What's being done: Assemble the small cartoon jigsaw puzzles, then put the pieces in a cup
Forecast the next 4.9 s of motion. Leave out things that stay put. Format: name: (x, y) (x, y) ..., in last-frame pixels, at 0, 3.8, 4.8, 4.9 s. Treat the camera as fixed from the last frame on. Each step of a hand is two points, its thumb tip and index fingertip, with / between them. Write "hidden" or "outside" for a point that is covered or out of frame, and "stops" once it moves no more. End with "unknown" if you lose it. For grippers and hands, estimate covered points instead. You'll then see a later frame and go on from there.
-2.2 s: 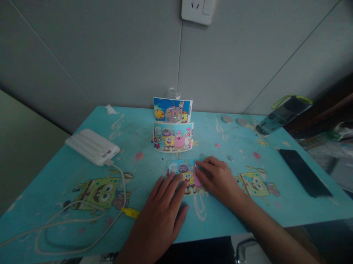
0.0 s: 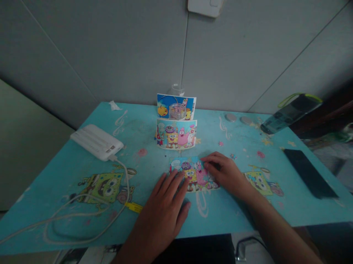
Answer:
pink and white puzzle piece: (202, 162) hidden (216, 176) (218, 178)
right hand: (206, 164)/(200, 161) (212, 133)/(207, 134) (221, 179)/(215, 176) (224, 181)/(217, 178)

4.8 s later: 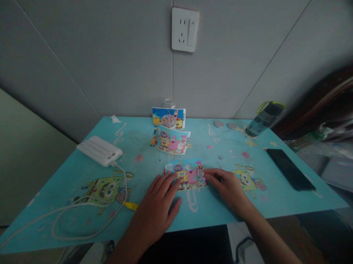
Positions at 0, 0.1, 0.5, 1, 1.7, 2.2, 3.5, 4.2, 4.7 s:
pink and white puzzle piece: (204, 175) (206, 176) (193, 167) (187, 164) (191, 164) (194, 162) (192, 164) (194, 169) (215, 185)
right hand: (207, 176)/(203, 174) (210, 178)/(206, 176) (197, 168)/(193, 168) (191, 164)/(187, 166) (194, 164)/(192, 165) (197, 162)/(195, 162) (195, 164)/(193, 165) (200, 170)/(196, 170) (227, 179)/(224, 179)

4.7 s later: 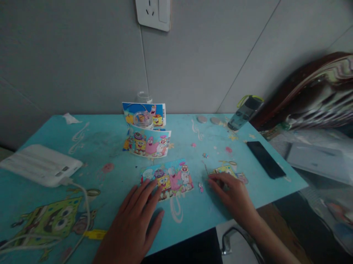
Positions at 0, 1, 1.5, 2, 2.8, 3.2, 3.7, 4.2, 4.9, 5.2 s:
pink puzzle piece: (194, 144) (193, 146) (189, 148) (168, 167) (181, 162) (180, 167) (189, 161) (183, 174) (182, 185) (183, 184)
left hand: (160, 213)/(164, 190) (159, 211)/(162, 187) (159, 211)/(163, 187) (159, 211)/(163, 187) (158, 211)/(164, 187) (149, 205)/(157, 186) (132, 203)/(142, 194) (151, 212)/(162, 197) (156, 216)/(166, 197) (156, 216)/(167, 197)
right hand: (212, 179)/(209, 178) (194, 149)/(193, 144) (191, 149)/(192, 148) (174, 167)/(171, 169) (183, 163)/(178, 158) (183, 169)/(177, 165) (190, 161)/(186, 158) (186, 175)/(181, 174) (186, 189)/(178, 188) (186, 187)/(181, 187)

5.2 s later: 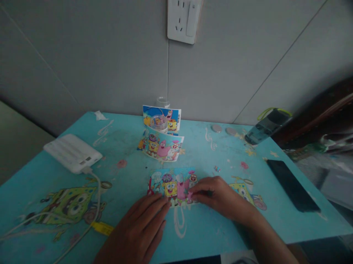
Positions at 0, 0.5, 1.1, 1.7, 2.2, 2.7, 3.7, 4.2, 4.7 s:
pink puzzle piece: (190, 194) (189, 190) (189, 189) (189, 189) (192, 185) (189, 186) (183, 187) hidden hidden
right hand: (193, 199)/(188, 198) (192, 195)/(193, 195) (191, 195)/(193, 193) (192, 194)/(193, 192) (196, 185)/(191, 185) (193, 186)/(189, 187) (186, 188)/(183, 189) (189, 201)/(185, 199) (222, 173)/(220, 168)

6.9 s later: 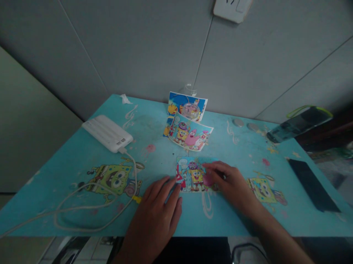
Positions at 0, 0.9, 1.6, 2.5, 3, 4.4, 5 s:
pink and white puzzle piece: hidden hidden hidden (233, 191) (233, 191) (206, 165) (207, 164)
right hand: (209, 171)/(202, 169) (206, 168)/(202, 168) (205, 168)/(200, 168) (242, 194)/(236, 188) (236, 194)/(233, 191) (208, 166)/(206, 165) (209, 167)/(205, 163)

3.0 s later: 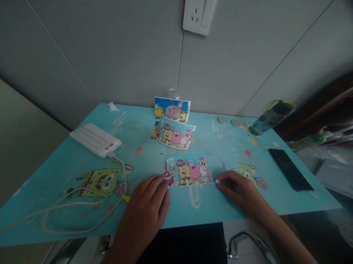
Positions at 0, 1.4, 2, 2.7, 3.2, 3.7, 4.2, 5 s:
pink and white puzzle piece: (218, 181) (193, 161) (193, 160) (193, 161) (193, 160) (194, 160) (177, 174) (176, 176)
right hand: (221, 184)/(218, 182) (195, 162)/(193, 161) (196, 162)/(192, 159) (195, 164)/(192, 159) (194, 164)/(192, 159) (195, 163)/(195, 161) (180, 175)/(177, 174) (178, 181)/(173, 172)

